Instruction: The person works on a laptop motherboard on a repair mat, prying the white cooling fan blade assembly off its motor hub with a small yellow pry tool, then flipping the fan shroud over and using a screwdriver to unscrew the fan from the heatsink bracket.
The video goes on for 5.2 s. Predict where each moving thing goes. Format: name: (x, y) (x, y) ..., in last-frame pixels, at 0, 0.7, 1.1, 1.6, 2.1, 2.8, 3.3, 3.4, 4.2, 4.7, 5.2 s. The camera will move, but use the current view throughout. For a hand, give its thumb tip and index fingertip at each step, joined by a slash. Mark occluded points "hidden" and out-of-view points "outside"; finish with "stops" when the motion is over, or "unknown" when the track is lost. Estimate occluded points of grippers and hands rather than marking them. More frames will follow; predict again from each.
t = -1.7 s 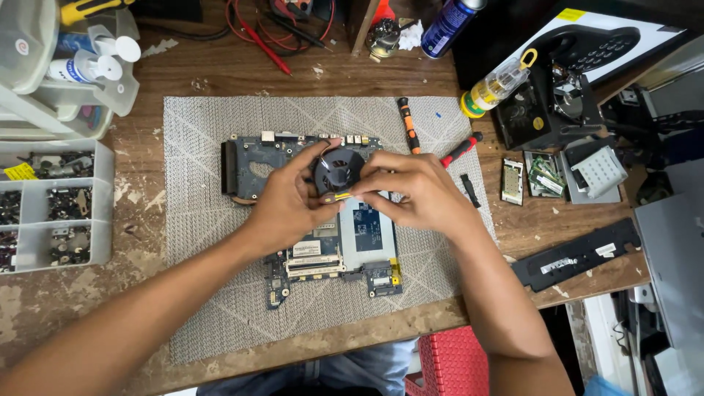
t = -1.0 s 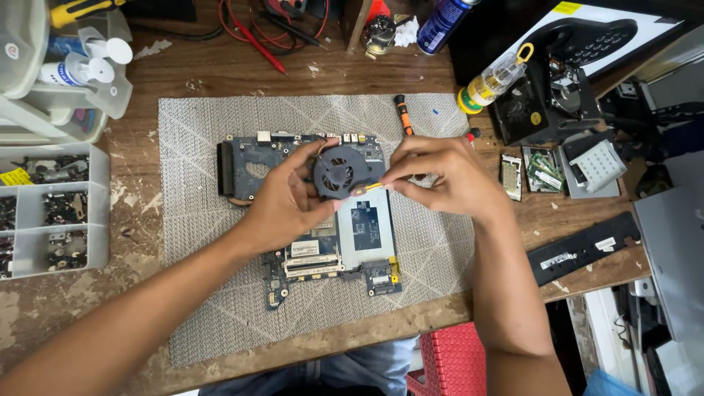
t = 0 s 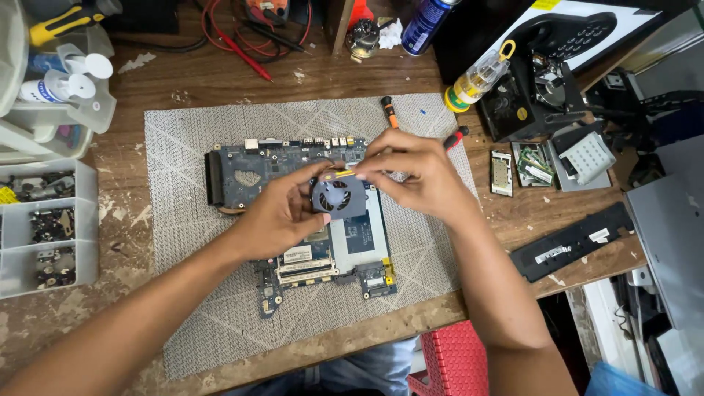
black laptop cooling fan: (338, 195) (330, 181) (332, 179) (332, 183) (331, 181) (331, 182) (330, 179) (331, 179) (336, 191) (332, 182) (328, 182)
small yellow-handled brush: (351, 173) (372, 179) (362, 188) (340, 186) (355, 177) (357, 169) (359, 173) (370, 164) (334, 184) (342, 201) (334, 205)
left hand: (322, 222)/(334, 164) (319, 212)/(323, 151) (317, 214)/(326, 152) (317, 219)/(325, 157) (319, 216)/(326, 154) (320, 218)/(328, 156) (316, 214)/(323, 153) (318, 217)/(324, 155) (323, 226)/(331, 164) (318, 211)/(326, 156) (305, 181)/(325, 151)
right hand: (361, 176)/(354, 177) (386, 181)/(376, 182) (376, 189)/(367, 193) (353, 188)/(344, 190) (367, 180)/(358, 182) (367, 173)/(361, 177) (370, 177)/(364, 180) (381, 169)/(373, 168) (348, 189)/(344, 194) (353, 203)/(346, 204) (347, 208)/(340, 208)

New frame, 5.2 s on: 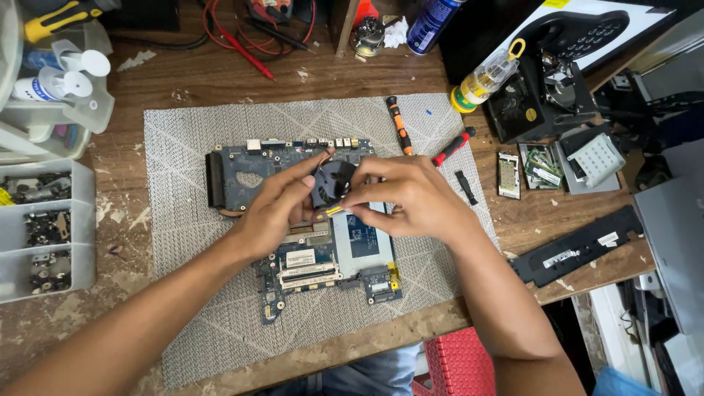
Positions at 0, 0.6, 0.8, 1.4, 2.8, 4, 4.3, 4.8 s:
black laptop cooling fan: (332, 184) (337, 185) (336, 184) (342, 199) (340, 197) (334, 189) stops
small yellow-handled brush: (339, 208) (372, 199) (384, 186) (351, 176) (381, 183) (333, 183) (339, 171) (345, 179)
left hand: (308, 182)/(329, 152) (311, 184)/(330, 150) (309, 183)/(328, 153) (316, 196)/(337, 165) (317, 189)/(339, 162) (321, 191)/(332, 158) (315, 203)/(334, 162) (312, 211)/(331, 165)
right hand: (352, 211)/(345, 211) (388, 199)/(377, 197) (400, 187)/(388, 186) (363, 181)/(357, 180) (394, 183)/(384, 182) (348, 188)/(341, 191) (352, 177)/(346, 178) (358, 182)/(351, 185)

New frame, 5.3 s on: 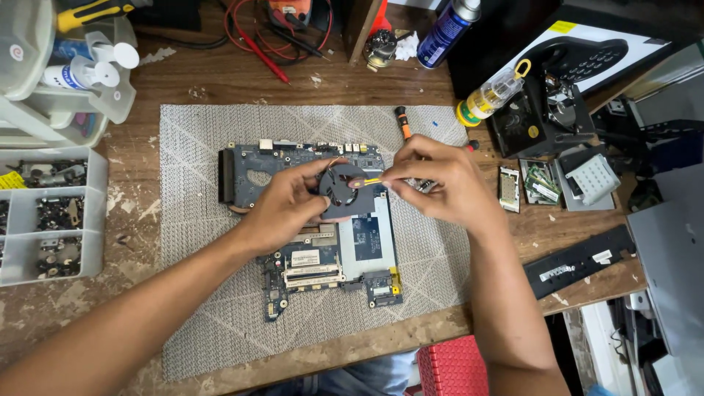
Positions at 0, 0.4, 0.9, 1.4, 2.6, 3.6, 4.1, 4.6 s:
small yellow-handled brush: (377, 180) (373, 178) (360, 204) (349, 188) (379, 170) (379, 185) (371, 193) (389, 188)
left hand: (322, 210)/(341, 167) (329, 205)/(347, 162) (322, 182)/(341, 155) (306, 178)/(330, 161) (332, 211)/(347, 162) (319, 197)/(330, 153) (325, 197)/(335, 151) (320, 194)/(328, 149)
right hand: (390, 184)/(384, 187) (384, 183)/(378, 185) (374, 208)/(366, 210) (362, 193)/(356, 195) (390, 173)/(385, 175) (391, 189)/(381, 184) (383, 196)/(373, 195) (403, 191)/(394, 190)

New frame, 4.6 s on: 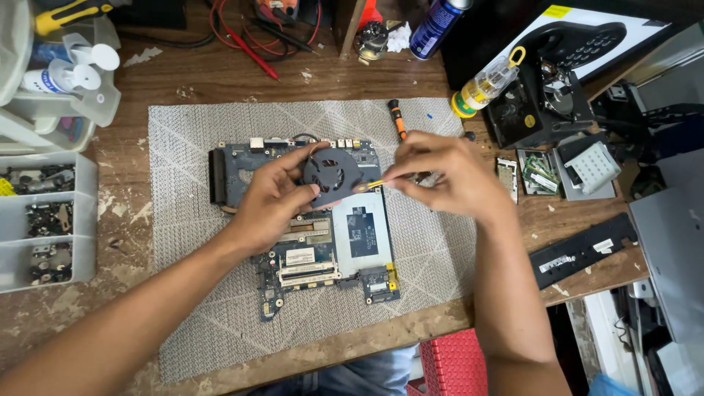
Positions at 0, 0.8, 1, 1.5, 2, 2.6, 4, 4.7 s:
black laptop cooling fan: (331, 175) (337, 184) (339, 192) (340, 190) (337, 189) (332, 187) (338, 190) (339, 189)
small yellow-handled brush: (381, 183) (351, 174) (346, 169) (358, 167) (338, 191) (336, 206) (374, 177) (364, 190)
left hand: (311, 191)/(319, 145) (321, 210)/(331, 153) (325, 217)/(334, 158) (327, 217)/(334, 157) (321, 227)/(331, 166) (309, 175)/(337, 158) (317, 210)/(335, 161) (320, 206)/(335, 157)
right hand: (394, 186)/(385, 185) (361, 179)/(355, 178) (356, 174)/(350, 174) (368, 172)/(365, 174) (351, 195)/(348, 196) (349, 210)/(344, 212) (385, 181)/(376, 178) (375, 192)/(369, 192)

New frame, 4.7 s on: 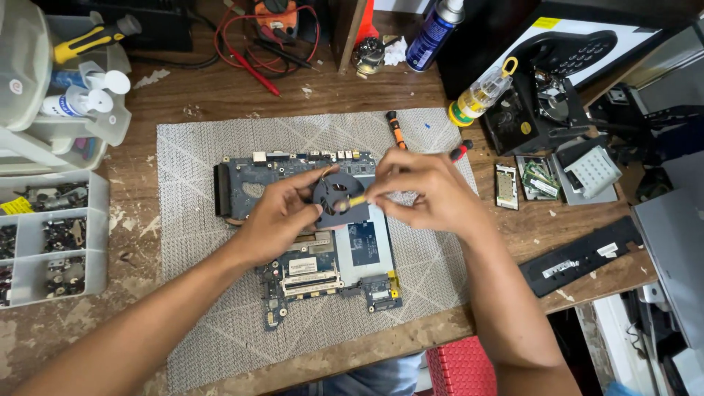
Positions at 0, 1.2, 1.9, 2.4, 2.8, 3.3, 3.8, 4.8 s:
black laptop cooling fan: (339, 199) (339, 199) (333, 207) (323, 201) (318, 199) (318, 197) (305, 187) (305, 184)
small yellow-handled brush: (363, 199) (375, 200) (393, 156) (382, 196) (362, 194) (368, 188) (365, 191) (353, 181)
left hand: (321, 215)/(335, 168) (326, 211)/(338, 165) (335, 212)/(332, 175) (336, 207)/(321, 187) (325, 201)/(310, 185) (334, 199)/(316, 181) (301, 178)/(293, 169) (304, 175)/(305, 161)
right hand: (374, 201)/(368, 201) (385, 202)/(380, 201) (394, 166)/(390, 147) (376, 202)/(373, 198) (354, 195)/(363, 201) (356, 188)/(372, 193) (361, 192)/(373, 198) (348, 180)/(358, 190)

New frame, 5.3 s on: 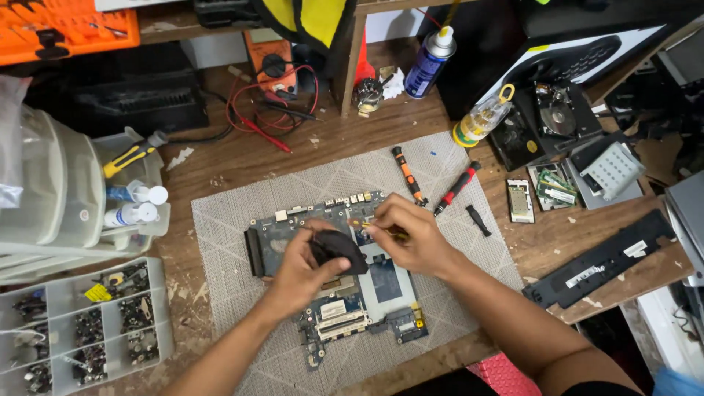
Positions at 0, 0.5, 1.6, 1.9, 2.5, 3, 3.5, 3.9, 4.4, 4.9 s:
black laptop cooling fan: (338, 251) (334, 254) (347, 274) (346, 276) (344, 275) (340, 282) (338, 277) (347, 284) (343, 283) (339, 293)
small yellow-handled brush: (373, 227) (367, 242) (385, 261) (380, 262) (379, 263) (376, 267) (379, 270) (393, 259) (381, 276) (359, 282)
left hand: (350, 263)/(336, 231) (349, 262)/(335, 240) (367, 287)/(358, 268) (364, 284)/(361, 275) (358, 282)/(344, 269) (366, 283)/(351, 277) (366, 285)/(355, 275) (369, 289)/(358, 285) (363, 283)/(356, 277) (370, 309)/(345, 296)
right hand: (368, 227)/(382, 233) (363, 243)/(378, 250) (376, 265)/(391, 266) (372, 264)/(387, 267) (376, 265)/(384, 266) (376, 273)/(383, 272) (379, 271)/(387, 277) (391, 264)/(398, 267) (382, 281)/(388, 283) (363, 284)/(360, 292)

